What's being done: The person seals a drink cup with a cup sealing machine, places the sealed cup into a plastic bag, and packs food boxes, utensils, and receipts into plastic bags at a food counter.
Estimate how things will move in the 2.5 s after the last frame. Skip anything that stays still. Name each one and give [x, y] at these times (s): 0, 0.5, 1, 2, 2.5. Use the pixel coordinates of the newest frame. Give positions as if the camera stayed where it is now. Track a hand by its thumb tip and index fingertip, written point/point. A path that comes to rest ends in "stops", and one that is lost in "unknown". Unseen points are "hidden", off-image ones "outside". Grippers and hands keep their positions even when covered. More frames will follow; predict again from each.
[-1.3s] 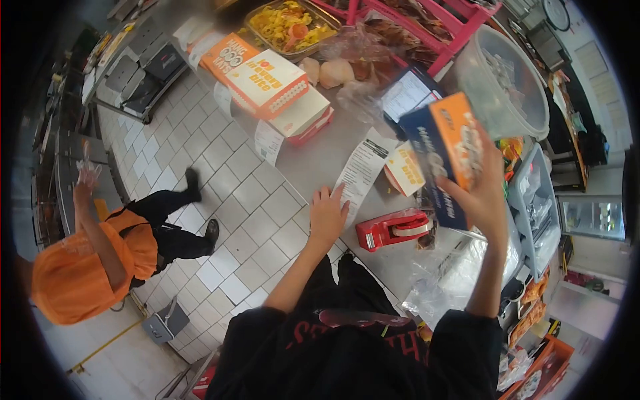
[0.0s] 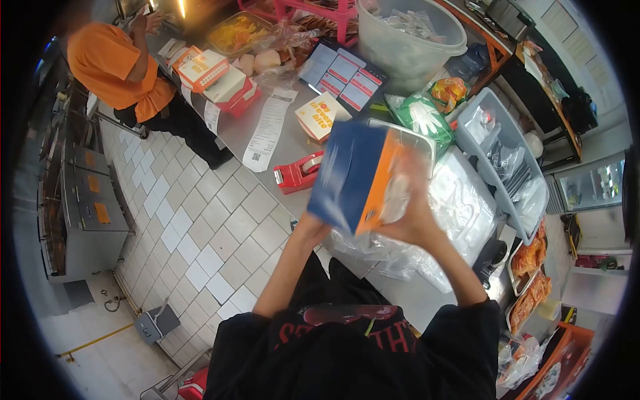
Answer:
blue and orange food box: [358, 180] [379, 260] [395, 247] [378, 251] [378, 251]
small cream food box with orange lettering: [322, 116] [322, 116] [322, 116] [345, 96] [383, 273]
clear plastic bag: [362, 250] [377, 267] [439, 259] [346, 245] [413, 265]
left hand: [343, 193]/[341, 189] [425, 292]/[421, 291] [356, 240]/[359, 193] [322, 277]/[335, 263] [360, 258]/[365, 250]
right hand: [367, 220]/[399, 157] [388, 278]/[392, 268] [459, 308]/[476, 315] [342, 126]/[350, 72] [388, 297]/[395, 261]

